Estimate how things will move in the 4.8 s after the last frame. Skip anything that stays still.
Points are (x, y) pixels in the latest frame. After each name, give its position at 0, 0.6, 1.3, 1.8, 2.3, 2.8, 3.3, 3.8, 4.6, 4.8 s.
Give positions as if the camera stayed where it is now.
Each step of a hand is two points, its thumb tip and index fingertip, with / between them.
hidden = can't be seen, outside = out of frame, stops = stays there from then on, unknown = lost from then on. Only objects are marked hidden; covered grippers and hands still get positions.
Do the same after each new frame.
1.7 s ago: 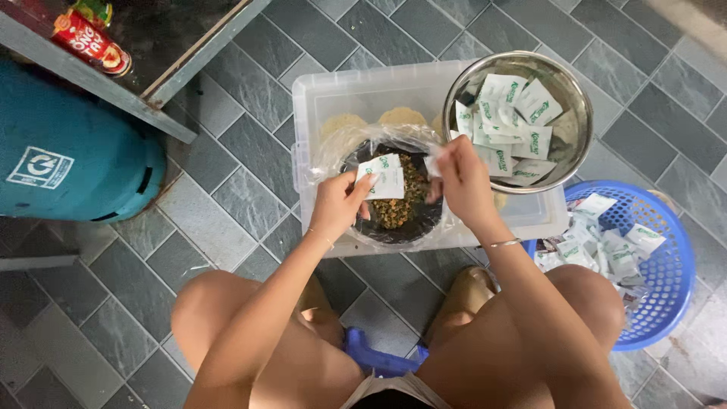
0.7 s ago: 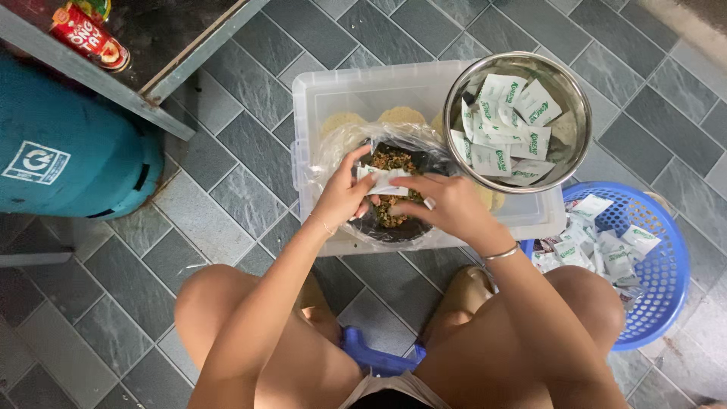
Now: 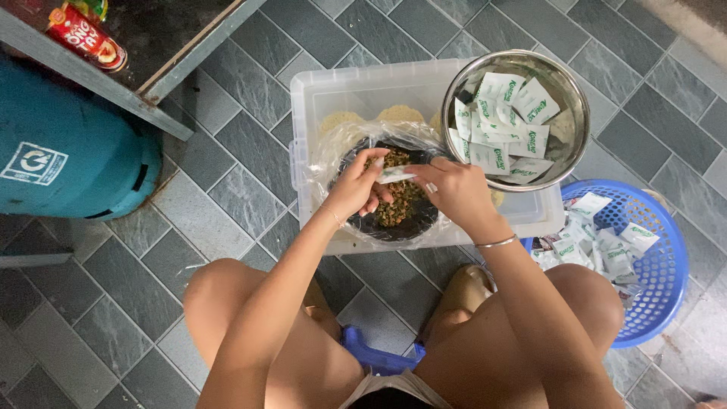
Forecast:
white sachet with green print: (394, 174) (400, 170) (398, 173) (421, 176) (638, 170) (623, 268) hidden hidden hidden hidden
white sachet with green print: hidden hidden hidden hidden hidden hidden hidden hidden (427, 181) (419, 201)
left hand: (379, 164)/(389, 153) (378, 175)/(381, 167) (381, 176)/(386, 162) (394, 171)/(381, 124) (425, 223)/(434, 182) (421, 218)/(430, 182) (421, 214)/(429, 171) (416, 210)/(424, 167) (419, 196)/(412, 169) (418, 209)/(409, 199)
right hand: (416, 184)/(407, 171) (414, 180)/(413, 165) (409, 179)/(415, 176) (445, 191)/(452, 186) (657, 199)/(668, 200) (598, 237)/(621, 233) (615, 113)/(597, 130) (506, 142)/(509, 133) (447, 192)/(450, 153) (424, 202)/(428, 192)

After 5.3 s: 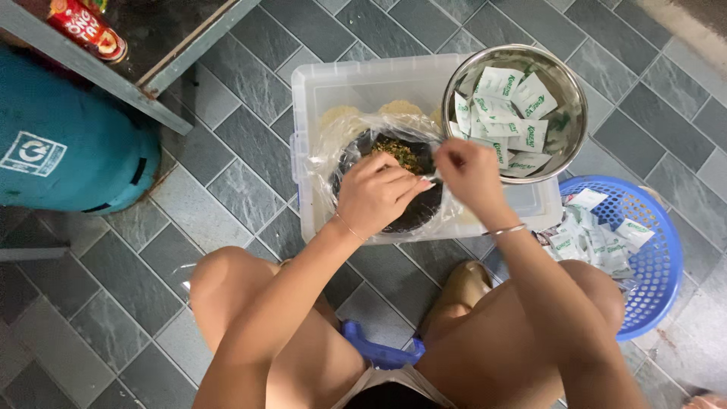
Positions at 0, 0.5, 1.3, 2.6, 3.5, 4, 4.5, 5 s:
white sachet with green print: (425, 180) (424, 163) (401, 168) (427, 166) hidden hidden hidden hidden
left hand: (427, 186)/(416, 184) (411, 163)/(402, 166) (396, 154)/(382, 129) (403, 168)/(393, 149) (405, 209)/(411, 190) (402, 200)/(414, 184) (420, 212)/(397, 209) (408, 198)/(398, 195)
right hand: (436, 152)/(439, 158) (476, 120)/(482, 130) (416, 185)/(421, 173) (416, 171)/(437, 170) unknown

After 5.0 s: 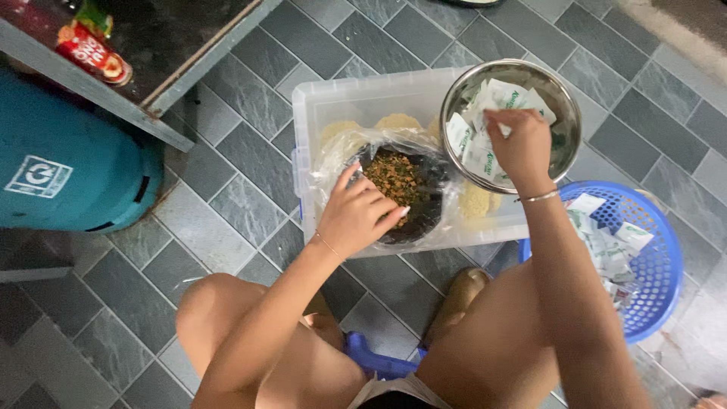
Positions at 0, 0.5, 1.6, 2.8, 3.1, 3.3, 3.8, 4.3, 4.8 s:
white sachet with green print: (500, 125) (399, 202) (389, 183) (407, 190) (408, 190) (404, 192) (423, 192) (629, 134) (621, 268)
left hand: (404, 211)/(394, 208) (394, 208)/(385, 202) (383, 174)/(371, 179) (383, 194)/(389, 184) (381, 189)/(385, 179) (380, 193)/(386, 183) (416, 211)/(411, 174) (430, 234)/(433, 203) (426, 233)/(430, 200)
right hand: (483, 131)/(481, 119) (411, 202)/(406, 181) (422, 186)/(417, 164) (413, 201)/(417, 189) (416, 202)/(416, 185) (411, 202)/(413, 185) (424, 194)/(421, 182) (606, 143)/(611, 154) (614, 243)/(641, 249)

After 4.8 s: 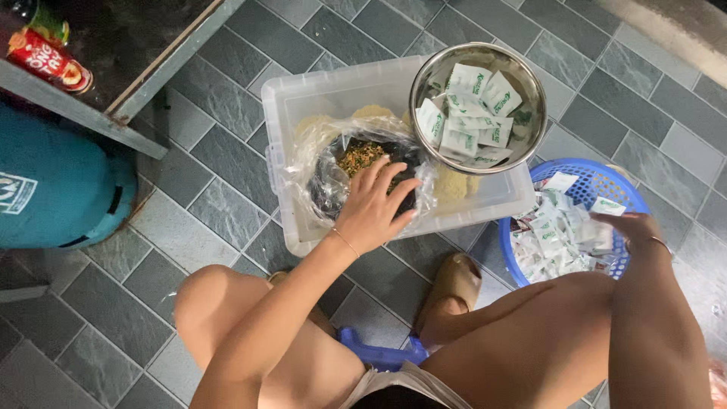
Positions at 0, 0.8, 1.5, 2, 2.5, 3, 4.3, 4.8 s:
left hand: (414, 213)/(415, 180) (385, 215)/(385, 179) (386, 210)/(389, 173) (388, 207)/(391, 176) (387, 205)/(389, 176) (387, 204)/(388, 178) (396, 206)/(389, 198) (395, 200)/(387, 195)
right hand: (589, 213)/(614, 216) (461, 150)/(468, 140) (472, 128)/(475, 112) (478, 114)/(479, 93) (479, 114)/(477, 102) (481, 120)/(473, 103) (391, 197)/(399, 188) (387, 186)/(399, 185)

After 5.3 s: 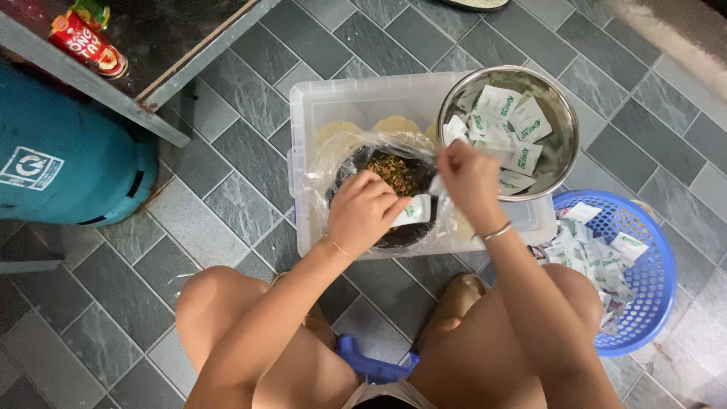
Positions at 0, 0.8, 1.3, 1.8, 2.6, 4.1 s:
white sachet with green print: (412, 210) (390, 191) (400, 177) (401, 185) (398, 195) (660, 182)
left hand: (409, 204)/(393, 205) (378, 172)/(375, 172) (378, 187)/(385, 169) (383, 191)/(379, 185) (379, 201)/(381, 192) (433, 226)/(439, 186)
right hand: (434, 151)/(444, 165) (403, 203)/(394, 185) (409, 180)/(408, 170) (405, 188)/(408, 181) (401, 199)/(398, 186) (658, 194)/(657, 203)

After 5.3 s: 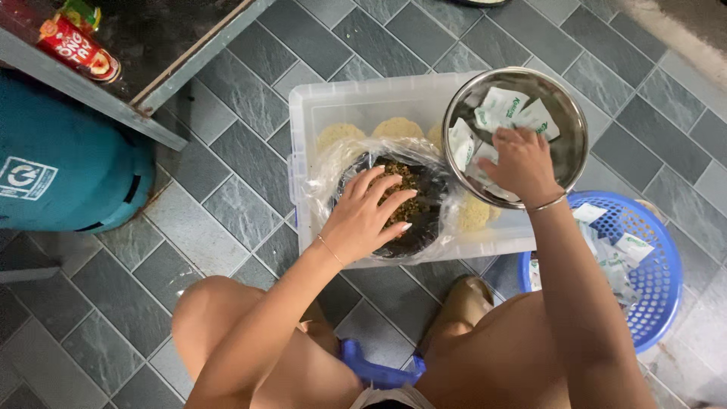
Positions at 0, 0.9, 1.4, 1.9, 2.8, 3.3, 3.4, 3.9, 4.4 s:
left hand: (407, 226)/(411, 190) (394, 233)/(398, 204) (400, 233)/(403, 209) (395, 229)/(398, 205) (394, 228)/(398, 207) (390, 228)/(396, 207) (390, 229)/(396, 207) (384, 229)/(389, 208) (390, 212)/(389, 180)
right hand: (479, 167)/(493, 149) (507, 157)/(507, 150) (486, 163)/(489, 164) (499, 158)/(502, 149) (464, 170)/(468, 157) (471, 156)/(482, 159) (467, 156)/(471, 161) (463, 166)/(480, 162) (486, 146)/(493, 117)

